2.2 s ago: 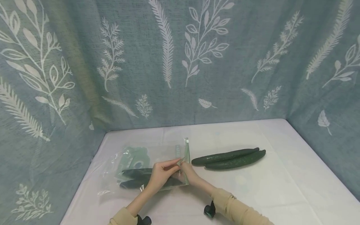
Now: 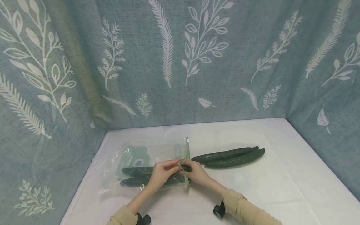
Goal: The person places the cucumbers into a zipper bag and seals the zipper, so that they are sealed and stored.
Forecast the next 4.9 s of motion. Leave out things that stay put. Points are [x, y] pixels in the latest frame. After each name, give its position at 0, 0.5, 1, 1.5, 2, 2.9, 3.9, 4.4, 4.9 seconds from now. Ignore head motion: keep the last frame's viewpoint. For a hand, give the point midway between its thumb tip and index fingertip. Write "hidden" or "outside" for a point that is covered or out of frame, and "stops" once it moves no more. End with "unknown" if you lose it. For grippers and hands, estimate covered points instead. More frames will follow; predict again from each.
right hand: [172, 166] [173, 166] [184, 164] [195, 163] [211, 160] [236, 155] [242, 155] [243, 161] [243, 162]

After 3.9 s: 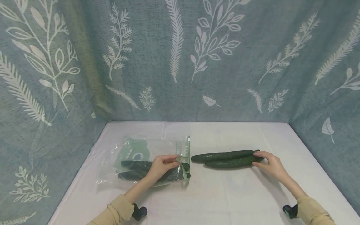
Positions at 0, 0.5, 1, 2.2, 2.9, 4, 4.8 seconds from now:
curved dark green cucumber: [235, 164] [236, 165] [238, 167] [239, 167] [237, 167] [229, 169] [219, 168]
right hand: [244, 157] [244, 162] [245, 164] [245, 164] [244, 165] [236, 167] [227, 166]

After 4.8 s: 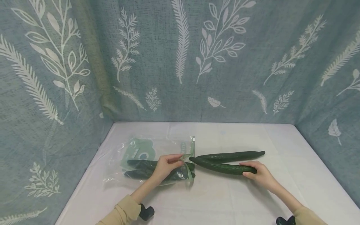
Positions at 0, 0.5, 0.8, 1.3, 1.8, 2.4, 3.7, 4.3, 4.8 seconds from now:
curved dark green cucumber: [223, 168] [218, 167] [218, 166] [214, 164] [207, 162] [198, 160] [177, 157] [167, 157] [160, 157]
right hand: [231, 166] [227, 165] [227, 164] [223, 162] [216, 159] [207, 157] [187, 155] [177, 155] [169, 153]

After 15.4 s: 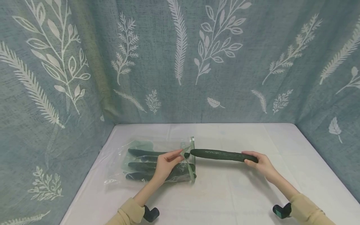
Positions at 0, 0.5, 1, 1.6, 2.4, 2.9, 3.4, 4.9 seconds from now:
long straight dark green cucumber: [226, 156] [220, 156] [212, 156] [200, 153] [182, 151] [173, 151] [162, 151] [158, 146]
right hand: [234, 154] [227, 156] [219, 154] [208, 153] [190, 151] [182, 151] [177, 152] [165, 143]

